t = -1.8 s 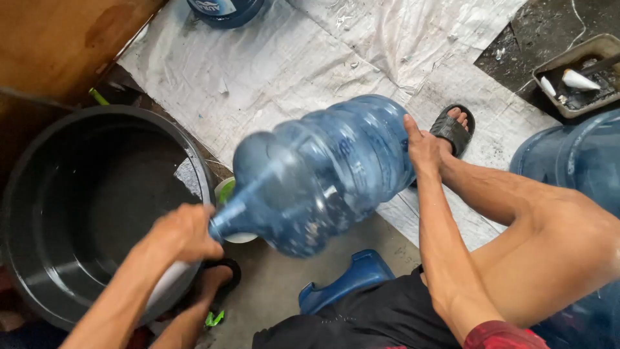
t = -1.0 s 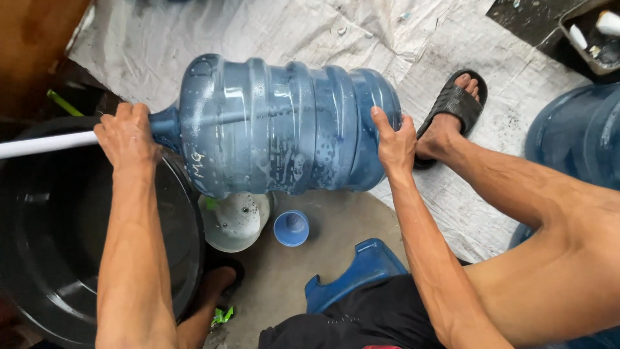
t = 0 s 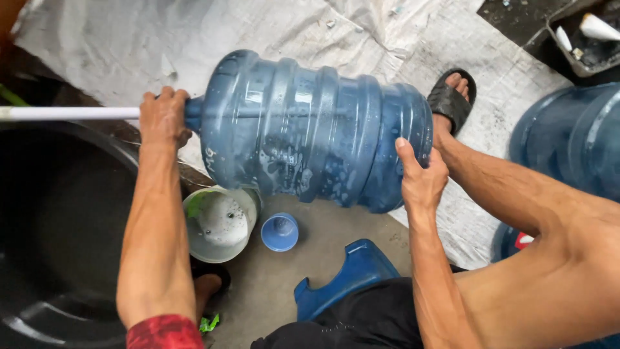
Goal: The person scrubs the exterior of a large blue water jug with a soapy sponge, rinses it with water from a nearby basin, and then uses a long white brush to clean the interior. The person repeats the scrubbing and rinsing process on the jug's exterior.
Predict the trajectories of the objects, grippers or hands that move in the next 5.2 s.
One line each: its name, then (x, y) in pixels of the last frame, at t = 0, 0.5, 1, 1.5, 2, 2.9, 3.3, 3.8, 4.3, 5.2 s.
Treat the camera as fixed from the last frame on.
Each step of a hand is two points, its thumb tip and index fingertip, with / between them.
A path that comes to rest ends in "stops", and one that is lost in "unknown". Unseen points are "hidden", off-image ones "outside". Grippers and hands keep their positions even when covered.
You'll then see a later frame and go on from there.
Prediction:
large blue water jug: (310, 131) (316, 136) (319, 141) (322, 149) (331, 140) (324, 132) (318, 137) (317, 133) (316, 139) (318, 143)
long white-handled brush: (111, 113) (147, 116) stops
small black scrub brush with white bristles: hidden hidden hidden (221, 229) (346, 194) (359, 136) (369, 72) (360, 65) (310, 228) (337, 202)
left hand: (187, 133)/(185, 100) (211, 195)/(210, 193) (238, 210)/(215, 211) (243, 234)/(219, 232) (360, 205)/(350, 184) (374, 143)/(359, 119) (379, 78)/(374, 60) (372, 78)/(368, 55) (318, 230)/(304, 210) (350, 217)/(337, 195)
right hand: (395, 139)/(408, 148) (401, 146)/(417, 154) (401, 152)/(418, 159) (395, 161)/(424, 151) (392, 163)/(438, 120) (394, 151)/(426, 116) (393, 159)/(431, 125) (394, 160)/(421, 126) (387, 158)/(412, 130) (387, 161)/(410, 142)

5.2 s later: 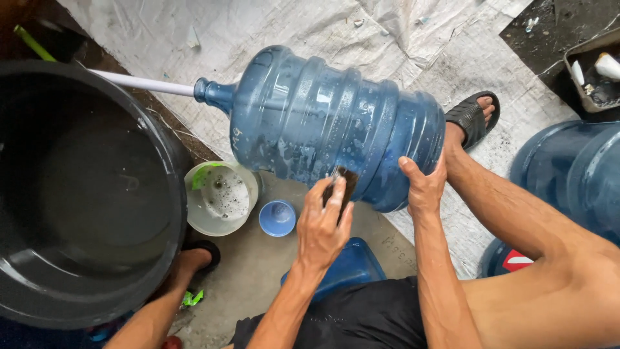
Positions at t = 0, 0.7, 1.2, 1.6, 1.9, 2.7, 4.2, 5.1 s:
large blue water jug: (331, 128) (336, 124) (337, 110) (324, 112) (324, 118) (322, 119) (340, 109) (288, 133)
small black scrub brush with white bristles: (341, 186) (351, 156) (352, 151) (384, 82) (353, 158) (390, 173) (210, 284) (179, 326)
left hand: (351, 203)/(342, 179) (363, 168)/(355, 142) (354, 166)/(348, 139) (391, 97)/(386, 67) (361, 169)/(355, 144) (402, 186)/(398, 164) (202, 280)/(199, 250) outside
right hand: (395, 155)/(419, 140) (395, 154)/(440, 124) (395, 149)/(438, 125) (387, 154)/(435, 124) (411, 141)/(418, 128) (421, 107)/(436, 99) (430, 91)/(444, 95) (306, 219)/(296, 207)

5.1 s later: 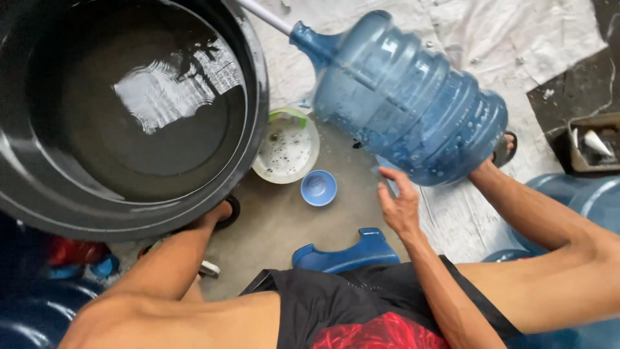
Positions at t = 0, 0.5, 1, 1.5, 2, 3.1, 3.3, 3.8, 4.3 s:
small black scrub brush with white bristles: (207, 269) (252, 252) (299, 235) (350, 217) (347, 206) (352, 202) (355, 206) stops
green dish soap packet: hidden hidden hidden (353, 197) (357, 196) (374, 198) (373, 195) stops
right hand: (384, 184)/(383, 169) (455, 139)/(473, 123) (405, 256)/(426, 189) (385, 213)/(385, 194) (373, 204)/(379, 207) (373, 196)/(374, 211) (372, 200)/(377, 214) (375, 196)/(379, 215) (380, 188)/(372, 208)

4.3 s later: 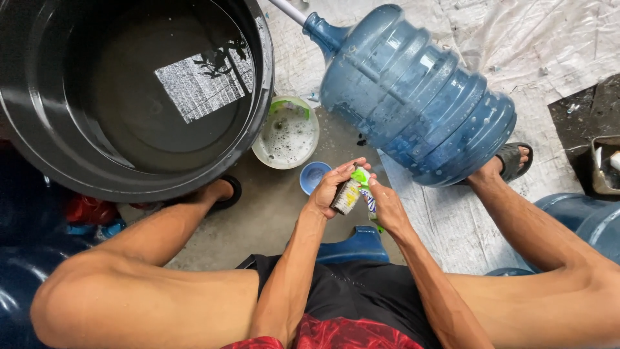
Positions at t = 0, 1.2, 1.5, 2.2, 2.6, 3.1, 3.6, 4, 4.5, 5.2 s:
large blue water jug: (411, 97) (411, 97) (411, 97) (405, 101) (402, 105) (403, 100) (403, 99) (401, 98) (394, 107) (402, 106)
small black scrub brush with white bristles: (347, 196) (326, 170) (291, 168) (437, 151) (478, 98) (434, 157) (471, 67) (476, 61) (442, 89) (393, 130)
green dish soap packet: (367, 192) (351, 205) (251, 227) (251, 227) (251, 227) (251, 227) hidden hidden hidden hidden
left hand: (354, 168)/(365, 160) (318, 150)/(336, 139) (278, 151)/(298, 131) (454, 161)/(466, 130) (498, 108)/(514, 79) (466, 149)/(483, 130) (490, 87)/(501, 62) (490, 73)/(493, 50) (480, 79)/(473, 63) (423, 113)/(430, 87)
right hand: (370, 179)/(362, 199) (345, 203)/(346, 210) (318, 196)/(319, 183) (494, 121)/(528, 115) (496, 123)/(528, 112) (493, 118)/(523, 106) (491, 120)/(522, 106) (487, 118)/(516, 106) (481, 122)/(512, 113) (489, 112)/(520, 97)

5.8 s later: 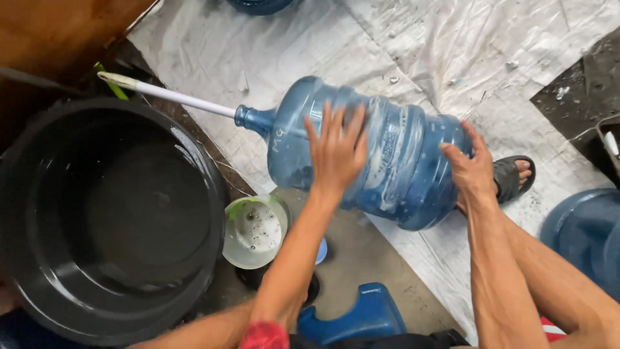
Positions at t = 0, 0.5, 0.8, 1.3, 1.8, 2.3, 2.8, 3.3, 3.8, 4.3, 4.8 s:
large blue water jug: (366, 153) (358, 139) (353, 145) (351, 139) (353, 132) (354, 119) (355, 127) (355, 133) (309, 169) (294, 182) (331, 203)
small black scrub brush with white bristles: (354, 121) (352, 99) (339, 126) (311, 164) (321, 148) (355, 104) (345, 218) (363, 249) stops
left hand: (367, 139)/(366, 119) (361, 118)/(355, 89) (344, 132)/(344, 101) (323, 158)/(321, 135) (332, 150)/(330, 129) (363, 129)/(362, 106) (350, 211)/(343, 197) outside (149, 341)/(155, 325) (41, 293)/(48, 275) (274, 96)/(248, 84)
right hand: (442, 142)/(465, 119) (435, 126)/(455, 102) (428, 112)/(454, 90) (417, 118)/(457, 102) (423, 105)/(460, 93) (424, 98)/(460, 88) (425, 114)/(466, 105) (428, 131)/(468, 125) (358, 212)/(423, 184) (344, 220)/(364, 170) (362, 295)/(394, 264)

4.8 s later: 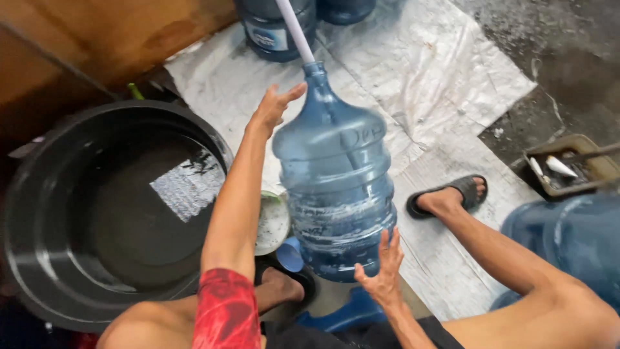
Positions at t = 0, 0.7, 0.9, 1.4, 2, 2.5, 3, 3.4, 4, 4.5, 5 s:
large blue water jug: (334, 184) (379, 177) (396, 159) (357, 162) (370, 162) (385, 159) (388, 153) (386, 161) (383, 155) (382, 159) (382, 165)
long white-handled brush: (298, 37) (568, 145) (564, 158) (509, 180) (504, 163) (506, 133) stops
small black scrub brush with white bristles: (356, 234) (356, 234) (356, 234) (355, 233) (355, 231) (325, 145) (360, 102) (361, 110) (364, 144) (332, 145) (341, 149)
left hand: (307, 89)/(280, 90) (524, 171)/(514, 147) (462, 233)/(471, 211) (373, 243)/(359, 218) (368, 246)/(357, 234) (333, 153)/(326, 127) (364, 127)/(365, 112) (372, 123)/(366, 109) (378, 159)/(375, 137) (346, 159)/(341, 141) (351, 163)/(352, 140)
right hand: (358, 265)/(385, 231) (535, 156)/(534, 124) (540, 153)/(544, 154) (476, 170)/(472, 177) (466, 165)/(464, 171) (457, 153)/(489, 150) (393, 153)/(391, 138) (394, 158)/(392, 142) (396, 159)/(393, 144) (396, 159)/(394, 144) (407, 153)/(407, 137)

